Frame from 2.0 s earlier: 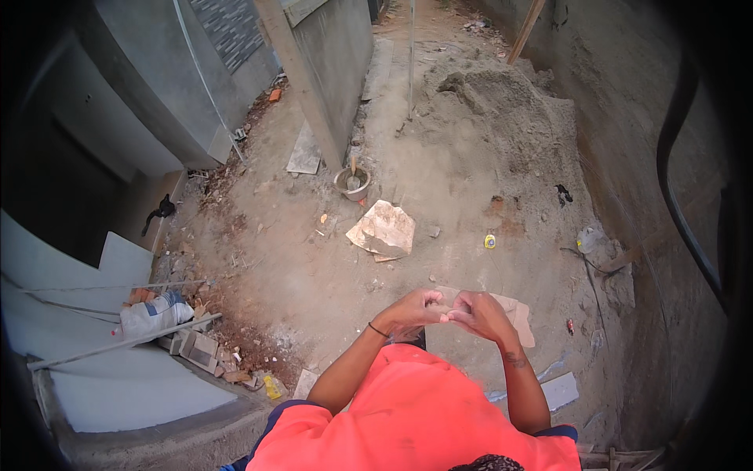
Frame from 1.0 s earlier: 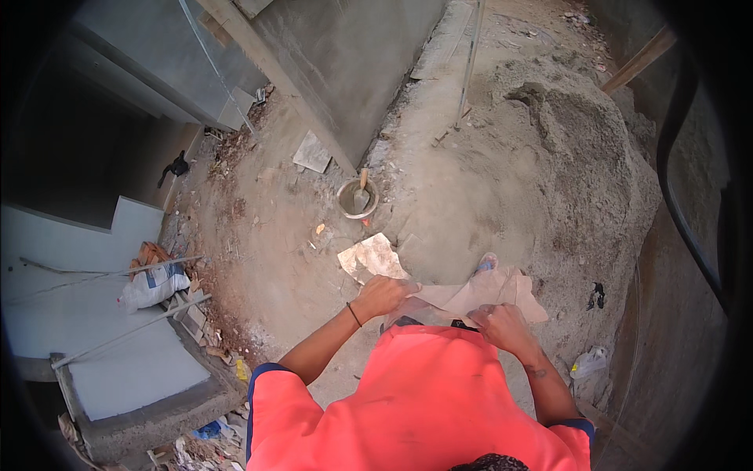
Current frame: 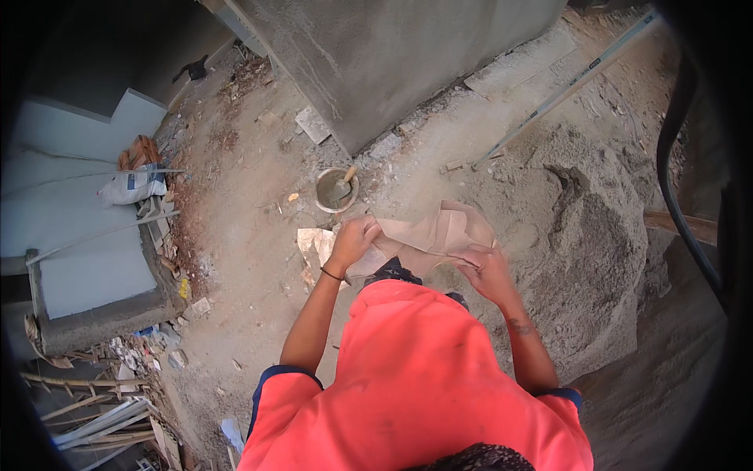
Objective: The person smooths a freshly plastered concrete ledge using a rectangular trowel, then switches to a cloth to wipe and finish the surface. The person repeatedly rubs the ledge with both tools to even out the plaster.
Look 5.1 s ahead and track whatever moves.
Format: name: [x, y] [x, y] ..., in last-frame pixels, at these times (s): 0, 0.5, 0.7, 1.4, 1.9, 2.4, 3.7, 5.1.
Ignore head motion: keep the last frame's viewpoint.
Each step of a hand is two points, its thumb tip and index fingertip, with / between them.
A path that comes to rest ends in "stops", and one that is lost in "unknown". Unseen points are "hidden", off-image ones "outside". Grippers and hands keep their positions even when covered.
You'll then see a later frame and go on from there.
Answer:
brown paper sheet: [429, 238] [379, 157] [358, 146] [388, 125] [409, 92] [398, 60] hidden outside
left hand: [377, 228]/[373, 224] [344, 145]/[341, 150] [333, 143]/[327, 150] [343, 164]/[325, 148] [302, 267]/[300, 264] [385, 146]/[346, 140] [296, 87]/[266, 92] [264, 145]/[238, 161]
right hand: [457, 270]/[457, 255] [411, 173]/[407, 125] [402, 160]/[387, 138] [361, 110]/[336, 113] [421, 37]/[409, 35] [411, 46]/[404, 54] outside outside

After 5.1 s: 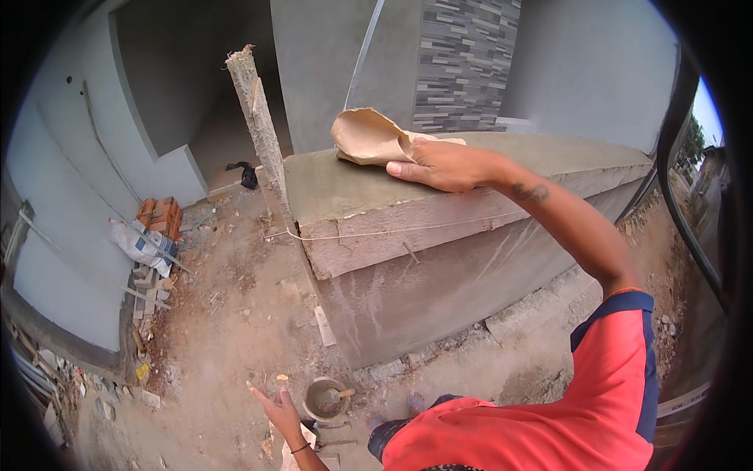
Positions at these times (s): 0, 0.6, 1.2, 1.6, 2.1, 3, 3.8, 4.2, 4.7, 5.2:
brown paper sheet: [379, 139] [358, 147] [410, 114] [333, 128] [318, 142] [331, 135] [346, 169] [370, 184] [412, 213] [324, 140]
left hand: [280, 401]/[249, 398] [264, 411]/[234, 408] [256, 425]/[235, 429] [281, 430]/[264, 435] [291, 411]/[281, 409] [286, 410]/[281, 407] [286, 423]/[280, 416] [282, 424]/[277, 418] [286, 412]/[278, 404] [302, 400]/[285, 391]
right hand: [407, 161]/[404, 145] [394, 177]/[403, 164] [438, 146]/[426, 134] [350, 137]/[354, 149] [331, 169]/[338, 169] [332, 168]/[366, 171] [341, 206]/[373, 200] [388, 217]/[400, 202] [426, 229]/[437, 213] [354, 161]/[343, 148]

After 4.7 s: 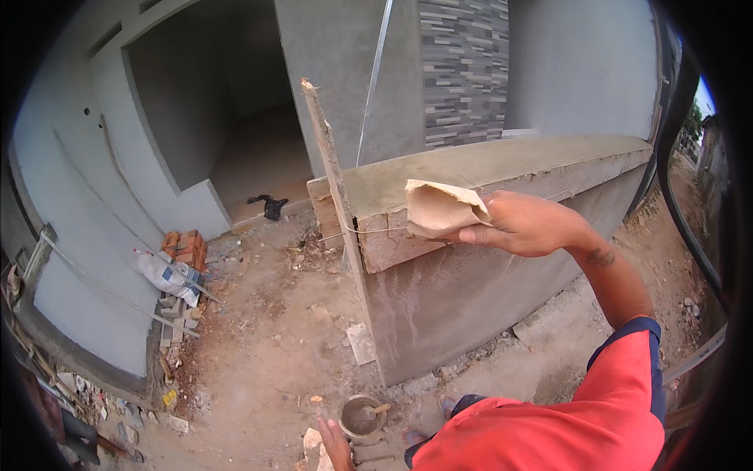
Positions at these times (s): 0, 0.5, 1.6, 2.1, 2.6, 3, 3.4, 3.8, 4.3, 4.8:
brown paper sheet: [445, 208] [364, 162] [368, 183] [367, 163] [396, 141] [361, 176] [404, 109] [383, 213] [354, 169] [377, 150]
left hand: [331, 419]/[321, 415] [347, 405]/[329, 400] [359, 425]/[353, 422] [359, 420]/[354, 417] [385, 437]/[370, 438] [407, 451]/[394, 451] outside [409, 464]/[409, 463] [412, 464]/[413, 463] [395, 456]/[402, 455]
right hand: [457, 216]/[462, 208] [391, 177]/[379, 169] [392, 220]/[376, 206] [369, 187]/[372, 185] [403, 153]/[408, 133] [404, 204]/[391, 175] [405, 135]/[409, 128] [415, 231]/[409, 213] [365, 185]/[373, 182] [382, 170]/[394, 169]

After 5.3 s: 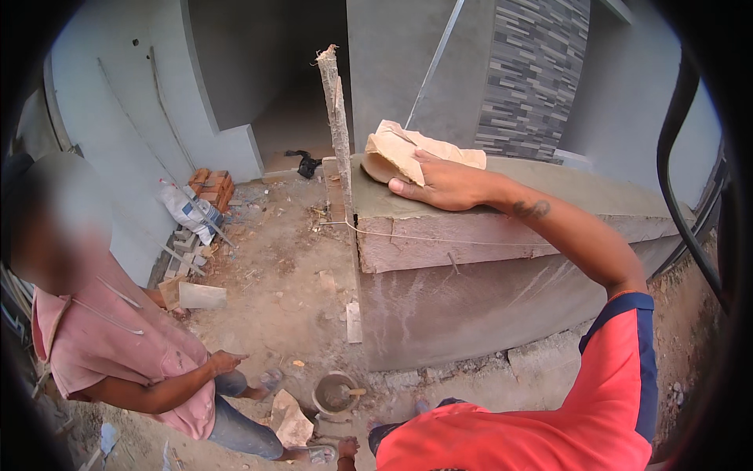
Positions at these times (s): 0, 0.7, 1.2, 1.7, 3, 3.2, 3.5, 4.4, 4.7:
brown paper sheet: [406, 155] [435, 174] [424, 188] [380, 149] [445, 152] [422, 171] [480, 158] [623, 182] [661, 198]
left hand: [356, 436]/[358, 436] [355, 435]/[356, 435] [351, 443]/[352, 442] [351, 451]/[353, 448] [361, 450]/[363, 450] [366, 439]/[367, 440] [376, 424]/[377, 424] [445, 387]/[446, 385] [475, 374]/[476, 372]
right hand: [404, 195]/[412, 188] [434, 218]/[432, 189] [436, 227]/[439, 204] [378, 178]/[411, 180] [419, 179]/[440, 193] [422, 199]/[433, 199] [496, 184]/[506, 194] [602, 189]/[598, 197] [639, 190]/[629, 196]

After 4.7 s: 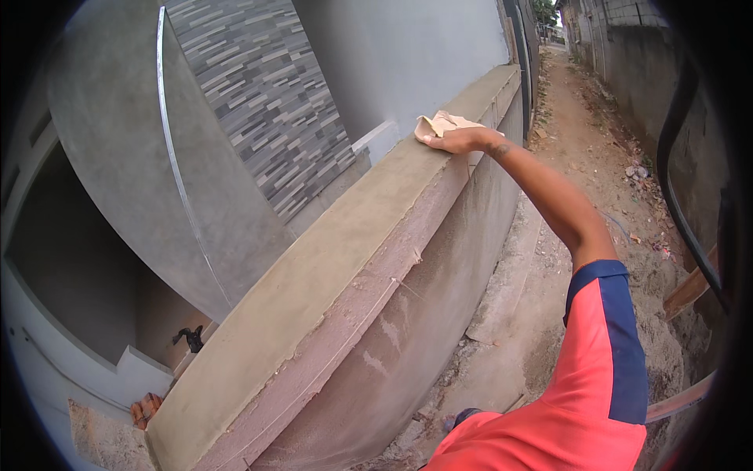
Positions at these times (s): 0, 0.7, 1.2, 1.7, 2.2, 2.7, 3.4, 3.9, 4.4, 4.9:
brown paper sheet: [440, 126] [425, 142] [482, 92] [497, 74] [497, 71] [503, 73] [509, 67] [507, 72] [526, 62] [515, 73]
left hand: [421, 433]/[422, 430] [465, 379]/[468, 374] [483, 191]/[484, 182] [476, 189]/[462, 181] [495, 151]/[489, 144] [521, 113]/[520, 105] [529, 104]/[525, 97] [529, 106]/[524, 96] [535, 112]/[528, 109] [547, 142]/[541, 140]
right hand: [399, 156]/[400, 168] [432, 147]/[430, 154] [472, 107]/[467, 116] [491, 82]/[493, 92] [497, 75]/[497, 83] [511, 75]/[504, 83] [511, 71]/[508, 78] [513, 74]/[506, 78] [524, 67]/[521, 63] [522, 73]/[516, 71]

